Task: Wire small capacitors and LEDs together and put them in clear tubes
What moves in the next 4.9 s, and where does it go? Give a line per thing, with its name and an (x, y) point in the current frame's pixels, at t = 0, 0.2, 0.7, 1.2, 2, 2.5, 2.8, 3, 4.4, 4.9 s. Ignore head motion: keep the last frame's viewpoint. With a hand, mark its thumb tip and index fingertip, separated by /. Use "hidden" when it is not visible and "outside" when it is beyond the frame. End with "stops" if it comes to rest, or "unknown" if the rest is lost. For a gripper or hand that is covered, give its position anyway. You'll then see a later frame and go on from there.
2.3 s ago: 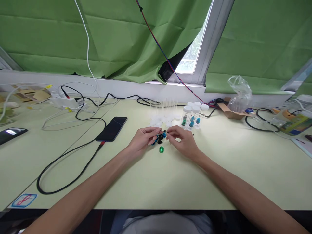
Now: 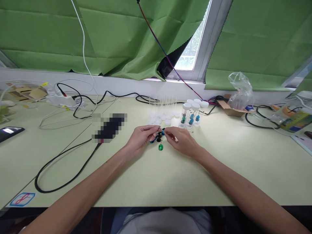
green bead-like component with wire lead: (161, 148) (161, 148) (161, 148) (161, 148) (161, 147) (156, 133) (152, 128) (152, 127) (155, 129) (155, 130)
thin metal pin: (163, 129) (163, 129) (164, 128) (166, 124) (173, 118) (171, 119) (164, 125) (160, 132) stops
left hand: (161, 127)/(161, 130) (160, 126)/(161, 130) (159, 124)/(162, 125) (159, 123)/(161, 125) (162, 151)/(161, 147) (160, 135)/(158, 134) (155, 129)/(154, 128) (155, 129)/(155, 127) (156, 131)/(158, 130) (156, 131)/(158, 132)
right hand: (168, 134)/(163, 135) (167, 135)/(162, 136) (166, 134)/(164, 131) (167, 130)/(167, 129) (174, 124)/(174, 123) (173, 126)/(172, 125) (167, 131)/(166, 130) (163, 136)/(162, 135) stops

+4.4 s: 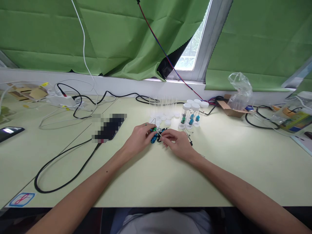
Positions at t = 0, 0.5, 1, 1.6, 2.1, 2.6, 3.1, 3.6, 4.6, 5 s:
left hand: (156, 131)/(158, 130) (156, 131)/(158, 132) (156, 131)/(157, 134) (159, 133)/(160, 136) (161, 134)/(161, 137) (163, 134)/(161, 139) (163, 134)/(162, 136) stops
right hand: (161, 138)/(160, 138) (163, 138)/(161, 136) (161, 137)/(161, 134) (162, 136)/(159, 134) (163, 136)/(161, 133) (163, 135)/(162, 136) (166, 131)/(164, 134) (167, 129)/(164, 134) (169, 129)/(165, 130) (167, 130)/(161, 130)

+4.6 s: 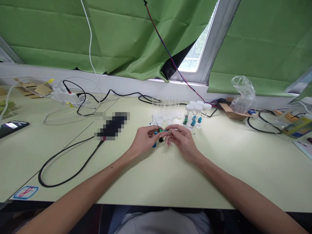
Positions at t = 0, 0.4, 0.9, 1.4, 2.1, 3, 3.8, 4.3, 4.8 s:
right hand: (172, 129)/(167, 129) (170, 130)/(164, 130) (168, 133)/(163, 130) (165, 135)/(164, 132) (169, 131)/(167, 135) (171, 130)/(164, 131) (166, 136)/(162, 131) (165, 136)/(164, 134) (169, 132)/(165, 136)

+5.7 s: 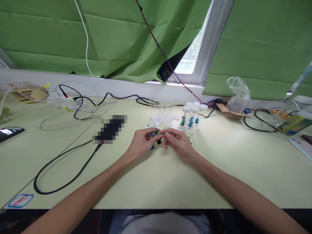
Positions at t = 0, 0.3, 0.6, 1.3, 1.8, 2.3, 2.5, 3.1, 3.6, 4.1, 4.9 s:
right hand: (167, 134)/(161, 133) (165, 135)/(160, 133) (163, 138)/(160, 134) (164, 134)/(163, 138) (168, 132)/(162, 137) (165, 136)/(159, 135) (164, 138)/(158, 135) (160, 144)/(158, 138) (159, 143)/(160, 140) (163, 135)/(163, 143) (166, 133)/(160, 138)

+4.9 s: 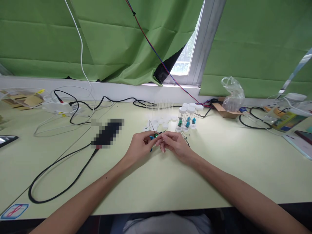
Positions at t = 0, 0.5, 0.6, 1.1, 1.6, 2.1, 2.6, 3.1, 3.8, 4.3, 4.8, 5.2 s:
right hand: (163, 135)/(157, 140) (162, 137)/(155, 140) (162, 137)/(155, 139) (163, 137)/(156, 140) (161, 139)/(159, 139) (161, 138)/(158, 140) (164, 135)/(159, 138) (163, 136)/(160, 136) (163, 135)/(162, 134) stops

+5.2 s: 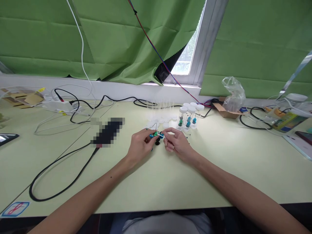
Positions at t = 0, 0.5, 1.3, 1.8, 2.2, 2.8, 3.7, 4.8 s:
green bead-like component with wire lead: (156, 134) (156, 134) (151, 129) (151, 129) (151, 130) (152, 131) (152, 132) (153, 134)
thin metal pin: (161, 135) (161, 136) (165, 132) (167, 131) hidden hidden hidden hidden
left hand: (158, 136)/(159, 135) (158, 137)/(158, 135) (153, 132)/(151, 123) (153, 132)/(151, 121) (156, 132)/(152, 125) (158, 133)/(154, 132) (158, 131)/(154, 132) (157, 130)/(154, 137)
right hand: (163, 132)/(164, 134) (162, 132)/(164, 134) (165, 132)/(165, 133) (169, 134)/(167, 132) (166, 142)/(162, 138) (163, 145)/(161, 143) (161, 145)/(159, 141) (159, 147)/(156, 146)

